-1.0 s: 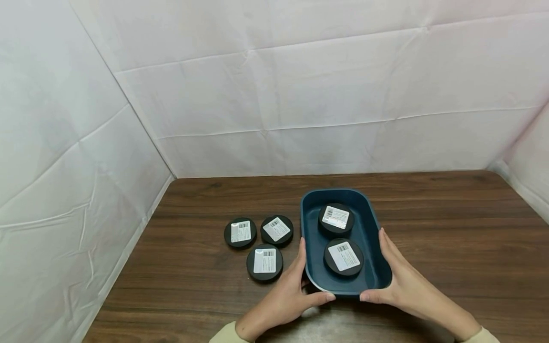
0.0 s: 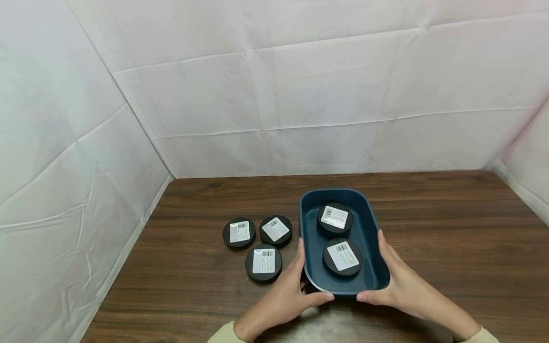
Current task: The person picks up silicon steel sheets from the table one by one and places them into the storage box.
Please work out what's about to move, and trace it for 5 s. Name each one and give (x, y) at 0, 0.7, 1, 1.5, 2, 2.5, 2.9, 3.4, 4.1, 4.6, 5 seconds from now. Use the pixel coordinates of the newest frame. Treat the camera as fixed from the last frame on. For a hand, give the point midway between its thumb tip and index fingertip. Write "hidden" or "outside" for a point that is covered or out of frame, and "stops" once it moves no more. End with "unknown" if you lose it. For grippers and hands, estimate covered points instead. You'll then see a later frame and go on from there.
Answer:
left hand: (316, 256) (317, 265) (310, 268) (295, 268) (286, 263) (279, 260) (270, 259) (266, 261) (264, 260) (265, 260) (268, 264)

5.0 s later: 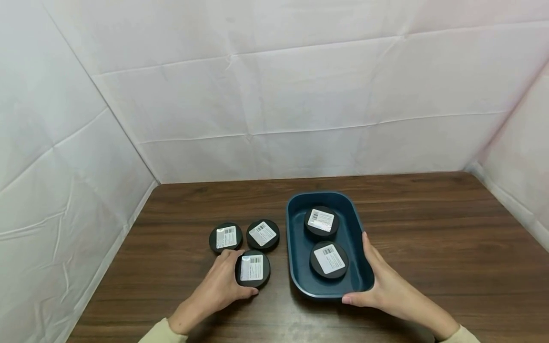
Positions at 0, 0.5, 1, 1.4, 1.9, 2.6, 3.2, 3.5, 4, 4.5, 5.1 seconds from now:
black disc with white barcode label: (252, 269) (253, 270) (256, 275) (260, 277) (261, 269) (266, 264) (268, 260) (273, 257) (281, 257) (290, 258) (299, 257)
left hand: (255, 269) (256, 271) (257, 274) (261, 277) (263, 268) (268, 262) (270, 259) (275, 256) (282, 256) (289, 257) (299, 257)

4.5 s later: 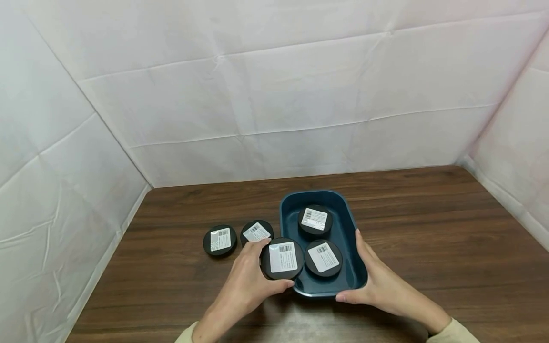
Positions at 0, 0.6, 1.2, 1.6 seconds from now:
black disc with white barcode label: (282, 258) (292, 257) (300, 257) (306, 256)
left hand: (283, 257) (293, 257) (300, 257) (305, 255)

